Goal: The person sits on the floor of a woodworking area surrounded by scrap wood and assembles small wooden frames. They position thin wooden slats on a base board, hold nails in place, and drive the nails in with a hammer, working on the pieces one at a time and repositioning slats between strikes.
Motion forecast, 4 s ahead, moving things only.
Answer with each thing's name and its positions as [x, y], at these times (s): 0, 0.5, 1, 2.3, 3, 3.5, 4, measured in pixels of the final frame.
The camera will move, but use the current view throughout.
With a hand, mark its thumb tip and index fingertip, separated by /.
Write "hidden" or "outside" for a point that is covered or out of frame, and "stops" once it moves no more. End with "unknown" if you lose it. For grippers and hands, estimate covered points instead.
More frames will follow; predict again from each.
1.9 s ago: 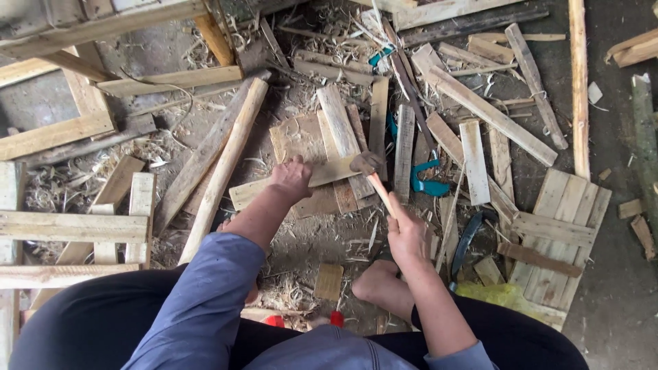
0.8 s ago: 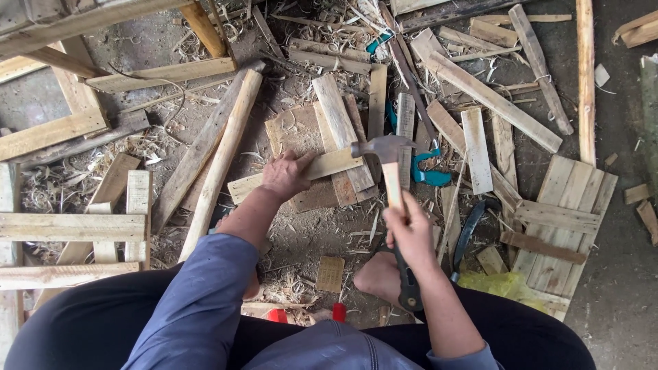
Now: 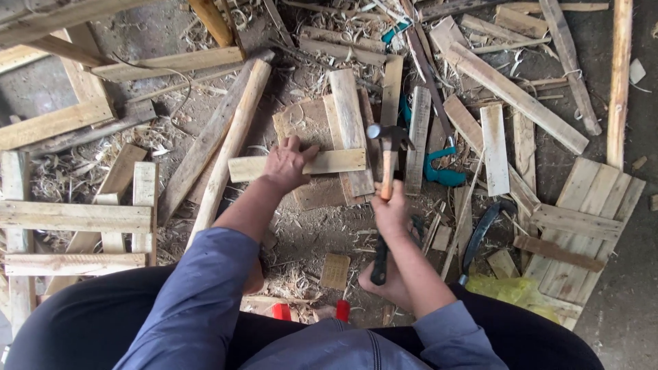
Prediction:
claw hammer: [387, 187] [389, 187] [384, 184] [400, 196] [403, 193] [411, 194] [398, 201]
thin yellowish wooden slat: [297, 164] [293, 160] [291, 160] [298, 179] stops
left hand: [308, 176]/[317, 150] [304, 173]/[317, 145] [320, 176]/[327, 151] [325, 189]/[330, 161] stops
right hand: [374, 200]/[380, 185] [390, 206]/[388, 191] [385, 198]/[385, 192] [395, 212]/[401, 196] [399, 205]/[404, 192] [406, 206]/[410, 196] [397, 215]/[402, 200]

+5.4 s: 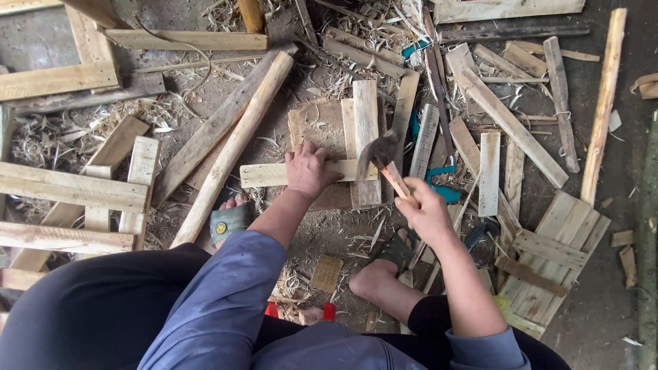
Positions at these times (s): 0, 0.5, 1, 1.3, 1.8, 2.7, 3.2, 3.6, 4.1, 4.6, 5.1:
claw hammer: [400, 189] [372, 221] [394, 207] [399, 196] [388, 180] [426, 203] [419, 214] [426, 226] [424, 239] [420, 248] [417, 240]
thin yellowish wooden slat: [308, 173] [311, 170] [307, 172] [303, 171] [300, 172] [299, 173] [312, 172] [320, 171] [326, 178] [333, 177] [339, 173]
thick whitish wooden slat: [367, 139] [367, 139] [367, 139] [367, 139] [367, 139] [367, 139] [367, 139] [367, 139] [360, 127] [362, 126] [373, 123]
left hand: [340, 177]/[331, 159] [336, 180]/[335, 159] [335, 179]/[334, 159] [335, 177]/[333, 157] [340, 180]/[338, 160] [330, 183]/[332, 158] [329, 180]/[334, 157] [333, 182]/[335, 156] [341, 180]/[337, 157] [338, 176]/[338, 154] [313, 184]/[312, 160]
right hand: [398, 202]/[401, 183] [363, 234]/[370, 220] [392, 211]/[386, 209] [392, 203]/[400, 196] [392, 190]/[390, 169] [419, 192]/[427, 182] [412, 199]/[419, 198] [423, 210]/[428, 210] [432, 226]/[442, 229] [427, 234]/[431, 239] [423, 231]/[439, 234]

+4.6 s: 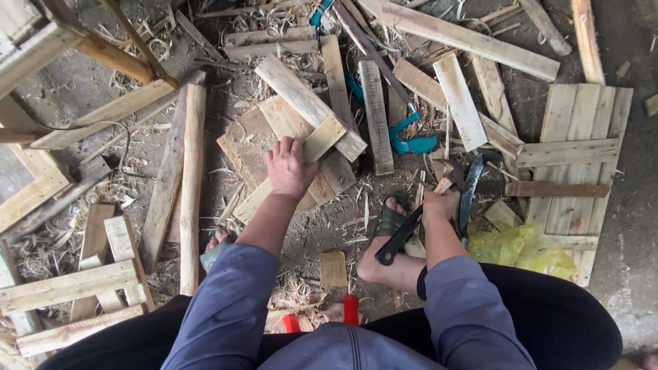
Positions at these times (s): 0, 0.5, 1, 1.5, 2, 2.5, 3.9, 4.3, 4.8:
claw hammer: [426, 207] [418, 200] [420, 192] stops
thin yellowish wooden slat: [290, 170] [292, 164] [300, 157] [319, 116] [319, 116] [292, 152] [282, 181] [274, 180] [275, 180]
thick whitish wooden slat: [311, 108] [316, 102] [332, 89] [332, 89] [332, 89] [332, 89] [297, 122] [296, 128] [296, 128]
left hand: [311, 165]/[303, 144] [290, 181]/[280, 159] [283, 181]/[270, 156] [276, 151]/[264, 134] [293, 132]/[283, 113] [314, 158]/[306, 133] [329, 168]/[319, 143] [321, 172]/[317, 143] [317, 172]/[315, 146]
right hand: [429, 190]/[436, 193] [422, 188]/[440, 186] [394, 178]/[391, 175] [351, 195]/[352, 193] [354, 181]/[355, 180] [389, 125]/[387, 123] [351, 135]/[351, 131] [355, 137]/[354, 135] [343, 145]/[342, 143]

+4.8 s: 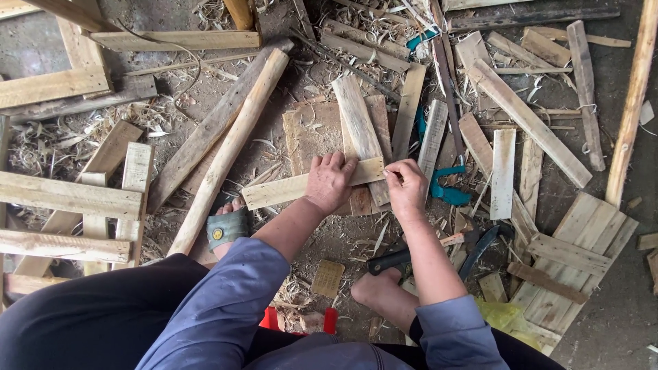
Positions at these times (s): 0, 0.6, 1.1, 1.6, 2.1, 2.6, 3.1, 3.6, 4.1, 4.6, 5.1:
claw hammer: [427, 249] [427, 249] [427, 249] [430, 262] [452, 225] [443, 246] [414, 251] [422, 251] [425, 246] [422, 244] [418, 241]
thin yellowish wooden slat: [314, 184] [317, 183] [314, 187] [319, 200] [317, 202] [310, 200] stops
left hand: [347, 187]/[355, 162] [389, 174]/[386, 170] [385, 178]/[382, 175] [383, 188]/[379, 185] [384, 188]/[380, 186] [380, 188]/[381, 184] [377, 187]/[381, 183] [379, 188]/[378, 183] [355, 194]/[356, 158] [350, 200]/[360, 169] [347, 197]/[357, 168]
right hand: [385, 173]/[386, 171] [393, 173]/[395, 171] [410, 179]/[419, 168] [422, 250]/[426, 252] [420, 251]/[427, 244] [428, 275]/[432, 259] [405, 271]/[414, 267] [412, 271]/[424, 269] [416, 264]/[426, 266] [413, 263]/[422, 261] [410, 251]/[418, 261]

